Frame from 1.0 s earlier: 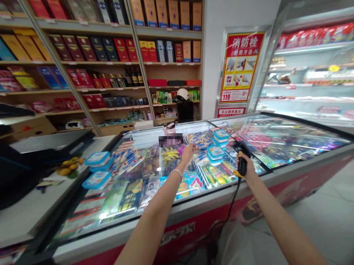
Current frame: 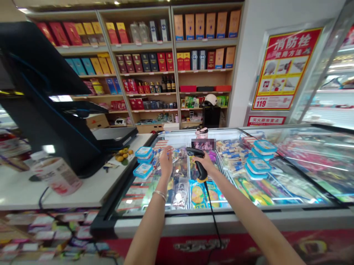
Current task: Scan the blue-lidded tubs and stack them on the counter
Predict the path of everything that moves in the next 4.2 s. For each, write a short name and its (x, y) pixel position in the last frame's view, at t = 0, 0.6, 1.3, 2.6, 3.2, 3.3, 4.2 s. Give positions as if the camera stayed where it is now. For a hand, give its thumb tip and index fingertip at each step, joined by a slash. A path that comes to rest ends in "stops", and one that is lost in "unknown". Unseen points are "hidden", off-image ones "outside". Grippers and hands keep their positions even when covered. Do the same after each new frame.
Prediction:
black and yellow barcode scanner: (199, 162) (201, 165) (205, 163) (292, 163) (293, 173) (293, 174) (248, 145)
small blue and cream snack stick: (170, 153) (172, 154) (157, 154) hidden hidden hidden hidden
small blue and cream snack stick: hidden hidden hidden hidden (229, 166) (229, 167) (185, 148)
left hand: (170, 151)/(171, 148) (172, 152)/(173, 148) (163, 157)/(163, 155) (199, 152)/(199, 149) (233, 168)/(230, 166) (233, 168)/(230, 166) (187, 147)/(186, 145)
right hand: (193, 157)/(197, 153) (195, 160)/(199, 156) (204, 152)/(202, 159) (290, 158)/(286, 157) (288, 167)/(287, 171) (288, 167)/(288, 171) (246, 139)/(243, 140)

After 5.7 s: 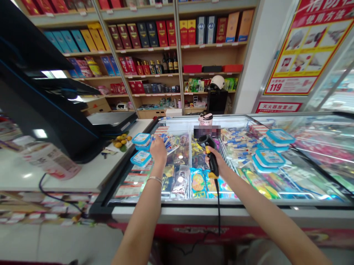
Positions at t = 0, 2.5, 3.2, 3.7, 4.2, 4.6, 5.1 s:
black and yellow barcode scanner: (211, 153) (313, 166) (220, 137) (205, 155) stops
small blue and cream snack stick: hidden hidden (180, 137) (176, 141) (179, 142) (169, 139) (152, 139)
right hand: (207, 147)/(207, 150) (312, 158)/(309, 162) (215, 132)/(219, 130) (199, 149)/(204, 146) (198, 151)/(203, 147) (200, 148)/(203, 148) (201, 148)/(202, 151)

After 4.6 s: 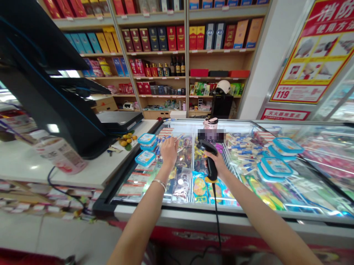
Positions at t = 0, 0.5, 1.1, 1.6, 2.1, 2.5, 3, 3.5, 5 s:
black and yellow barcode scanner: (210, 158) (210, 158) (209, 157) (332, 166) (323, 180) (321, 179) (325, 165) (221, 155) (219, 160)
small blue and cream snack stick: (174, 141) (157, 140) hidden hidden hidden hidden hidden hidden hidden
small blue and cream snack stick: hidden hidden hidden hidden hidden (237, 146) (208, 140) (186, 141) (158, 139)
left hand: (177, 141)/(176, 140) (161, 143)/(161, 141) (161, 144)/(161, 141) (207, 147)/(208, 143) (240, 150)/(240, 148) (241, 150)/(239, 149) (211, 142)/(214, 140) (187, 144)/(189, 141) (167, 142)/(167, 138)
right hand: (204, 152)/(207, 152) (206, 151)/(206, 155) (207, 151)/(208, 153) (331, 157)/(328, 162) (321, 171)/(317, 177) (319, 170)/(314, 176) (327, 158)/(314, 161) (215, 149)/(221, 144) (216, 152)/(214, 156)

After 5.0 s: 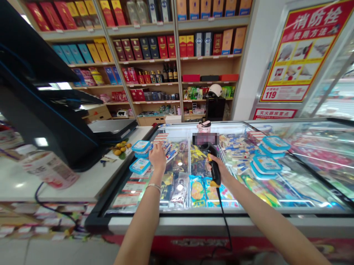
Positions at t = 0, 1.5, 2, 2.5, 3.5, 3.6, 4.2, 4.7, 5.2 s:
black and yellow barcode scanner: (213, 163) (317, 173) (302, 178) (314, 177) (211, 165) stops
small blue and cream snack stick: hidden hidden hidden (225, 141) (180, 147) (180, 147) (163, 145) (152, 146) hidden
left hand: (162, 148)/(162, 144) (223, 150)/(225, 147) (232, 154)/(231, 153) (226, 149)/(225, 147) (183, 148)/(183, 145) (183, 148)/(183, 145) (172, 146)/(170, 145) (158, 149)/(159, 146) (161, 151)/(162, 150)
right hand: (209, 155)/(208, 158) (316, 167)/(309, 169) (297, 169)/(296, 173) (310, 167)/(305, 170) (204, 159)/(207, 155) (203, 159)/(207, 155) (205, 156)/(206, 158) (207, 155)/(207, 161) (207, 156)/(207, 162)

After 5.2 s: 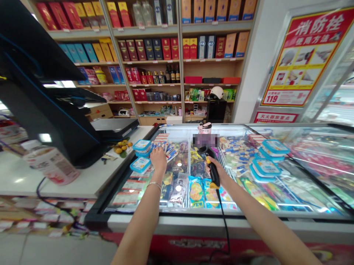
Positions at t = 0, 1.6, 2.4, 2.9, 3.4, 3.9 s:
black and yellow barcode scanner: (211, 164) hidden (218, 154) (213, 162) stops
small blue and cream snack stick: hidden (228, 159) (181, 148) stops
left hand: (161, 151)/(163, 150) (234, 166)/(232, 165) (184, 150)/(184, 147) (183, 148)/(181, 147) stops

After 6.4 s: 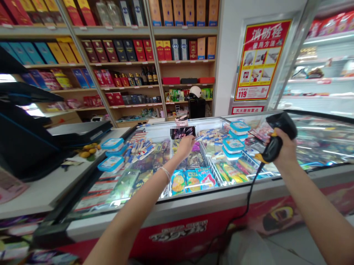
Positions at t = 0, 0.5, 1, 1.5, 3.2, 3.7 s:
black and yellow barcode scanner: hidden (193, 138) (187, 154) (187, 153) (261, 139) (261, 153)
small blue and cream snack stick: (195, 138) (159, 139) (157, 141) (159, 141) hidden hidden
left hand: (195, 141)/(195, 141) (160, 141)/(161, 143) (159, 144)/(162, 141) (160, 144)/(162, 141) (172, 144)/(174, 142) (215, 155)/(213, 155)

